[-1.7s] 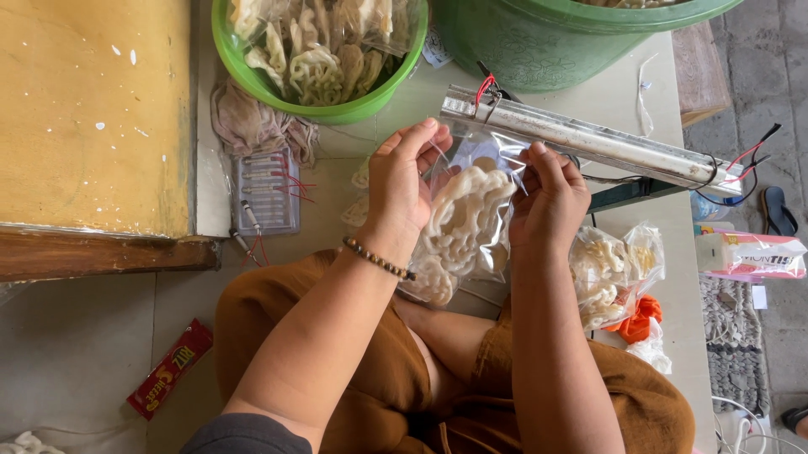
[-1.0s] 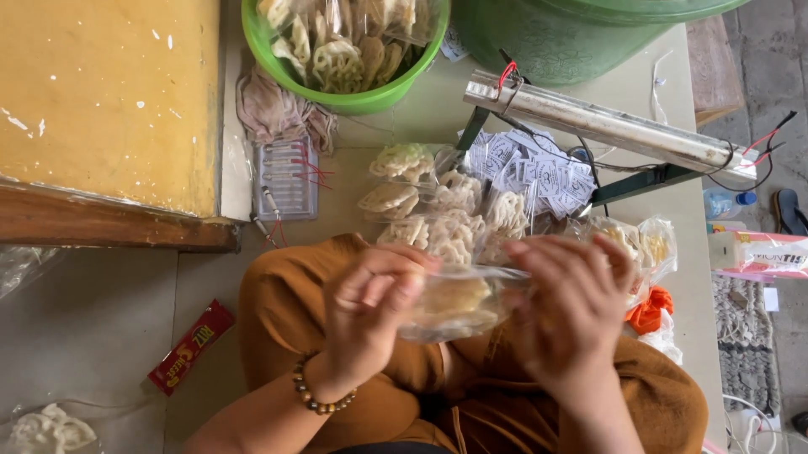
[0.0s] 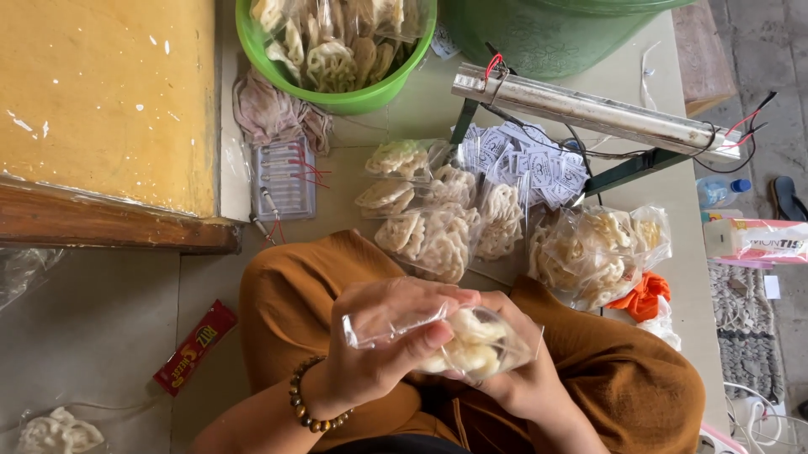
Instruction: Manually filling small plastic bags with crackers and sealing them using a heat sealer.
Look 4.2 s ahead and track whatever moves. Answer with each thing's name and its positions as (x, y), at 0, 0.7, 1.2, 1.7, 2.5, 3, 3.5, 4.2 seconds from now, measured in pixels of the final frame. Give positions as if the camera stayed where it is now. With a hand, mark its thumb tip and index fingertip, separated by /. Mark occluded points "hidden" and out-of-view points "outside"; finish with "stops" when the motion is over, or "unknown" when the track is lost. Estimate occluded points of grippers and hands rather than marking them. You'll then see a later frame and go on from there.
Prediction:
clear bag of crackers: (465, 343) (430, 395) (496, 384) (331, 336) (95, 269) stops
clear bag of crackers: (442, 252) (442, 252) (442, 252) (442, 252) (467, 271) (488, 279) (491, 265) (488, 262)
left hand: (446, 337)/(447, 310) (420, 437)/(425, 427) outside/(522, 441) unknown
right hand: (457, 373)/(458, 306) (416, 406)/(406, 327) (511, 404)/(462, 364) (462, 267)/(459, 221) (493, 275)/(498, 273) (563, 263)/(543, 247) (559, 287)/(564, 277) (580, 279)/(582, 267)

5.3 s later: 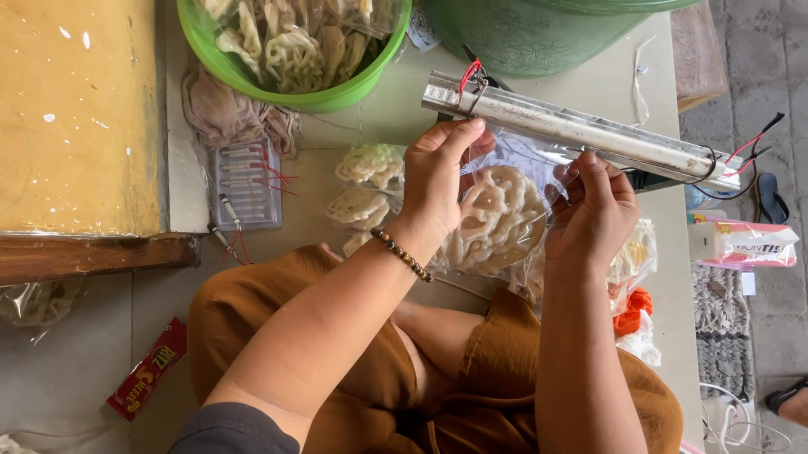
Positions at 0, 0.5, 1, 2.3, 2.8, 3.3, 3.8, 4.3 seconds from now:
clear bag of crackers: (495, 217) (492, 216) (490, 218) (466, 214) (460, 214) (458, 214) (459, 220) (429, 392)
left hand: (475, 121)/(476, 126) (468, 120)/(466, 128) (462, 119)/(459, 127) (433, 112)/(431, 120) (425, 112)/(422, 119) (422, 112)/(417, 119) (421, 120)/(419, 126) (401, 320)/(412, 313)
right hand: (597, 154)/(594, 164) (590, 153)/(588, 163) (582, 150)/(581, 159) (553, 145)/(553, 153) (545, 143)/(543, 152) (540, 141)/(540, 152) (544, 148)/(542, 156) (529, 306)/(525, 291)

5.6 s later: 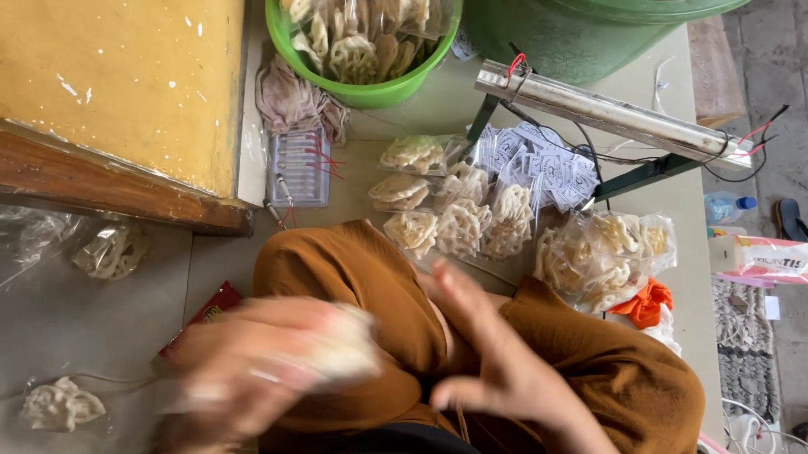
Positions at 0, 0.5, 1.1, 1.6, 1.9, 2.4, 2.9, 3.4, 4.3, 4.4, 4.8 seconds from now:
clear bag of crackers: (322, 351) outside hidden hidden hidden hidden hidden hidden hidden hidden hidden
clear bag of crackers: (399, 192) (399, 192) (486, 244) (501, 267) (500, 252) (512, 248) (498, 243) (561, 187) (533, 190) stops
left hand: (282, 370)/(275, 341) (296, 280)/(226, 222) (482, 257)/(485, 193) (503, 259)/(518, 188) (510, 209)/(525, 177) (518, 205)/(518, 191) (484, 190)/(494, 175) (536, 139)/(538, 138) (528, 94)/(526, 100) stops
right hand: (431, 403)/(438, 279) (451, 195)/(443, 175) (702, 236)/(702, 190) (577, 259)/(571, 249) (579, 256)/(578, 245) (580, 252)/(589, 241) (595, 248)/(605, 234) (642, 169)/(644, 164) (628, 124)/(627, 135) stops

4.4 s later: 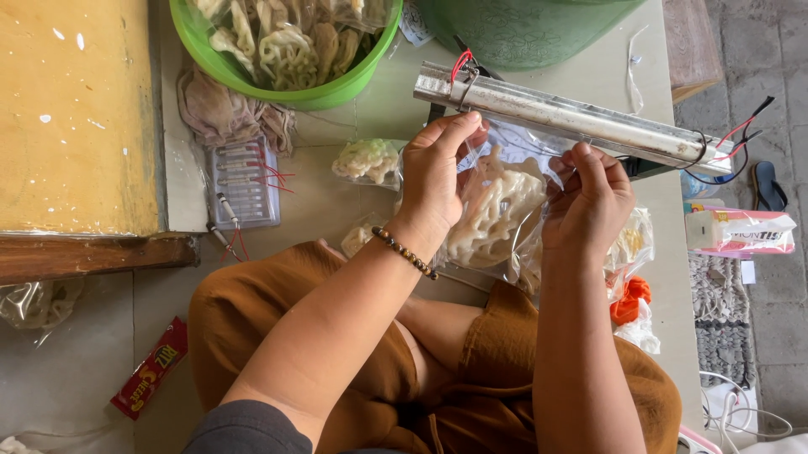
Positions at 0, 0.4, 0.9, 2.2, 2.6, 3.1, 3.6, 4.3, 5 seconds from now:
clear bag of crackers: (495, 208) (490, 207) (490, 201) (462, 202) (457, 201) (471, 197) (468, 221) (443, 412) (406, 426)
left hand: (473, 114)/(471, 119) (470, 110)/(468, 116) (466, 107)/(464, 115) (429, 97)/(427, 108) (424, 97)/(421, 106) (441, 97)/(437, 108) (439, 136)/(440, 141) (417, 427)/(422, 415) outside/(340, 440)
right hand: (589, 142)/(589, 153) (587, 140)/(587, 151) (583, 139)/(582, 149) (545, 132)/(544, 142) (540, 132)/(539, 140) (555, 135)/(554, 145) (557, 169)/(555, 172) (493, 390)/(488, 390) outside

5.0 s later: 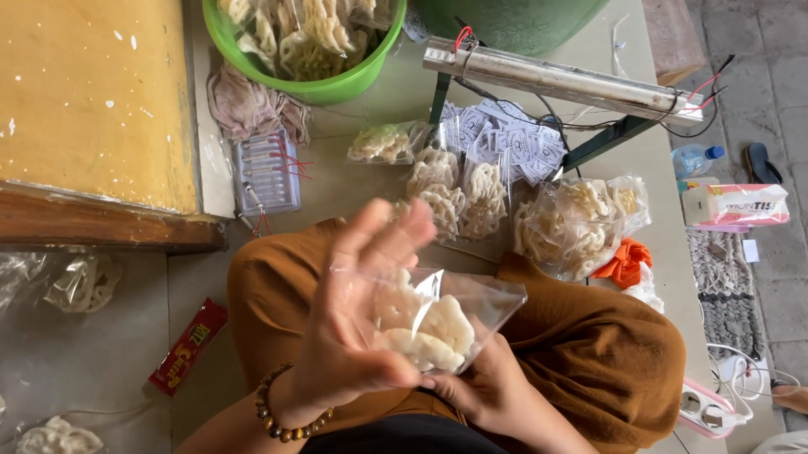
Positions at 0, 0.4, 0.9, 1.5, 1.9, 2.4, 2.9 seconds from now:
clear bag of crackers: (427, 323) (349, 367) (206, 360) (31, 352) stops
clear bag of crackers: (441, 208) (441, 208) (441, 208) (449, 245) (471, 262) (470, 255) (518, 203)
left hand: (398, 357)/(385, 243) (290, 368)/(278, 354) (280, 281)/(196, 240) (459, 280)/(439, 194) (454, 251)/(458, 241) (429, 218)/(428, 198) (475, 157)/(471, 152)
right hand: (430, 387)/(425, 340) (394, 393)/(373, 310) (446, 176)/(449, 177) (494, 234)/(488, 224) (526, 264)/(525, 253) (557, 258)/(569, 247) (575, 185)/(582, 179)

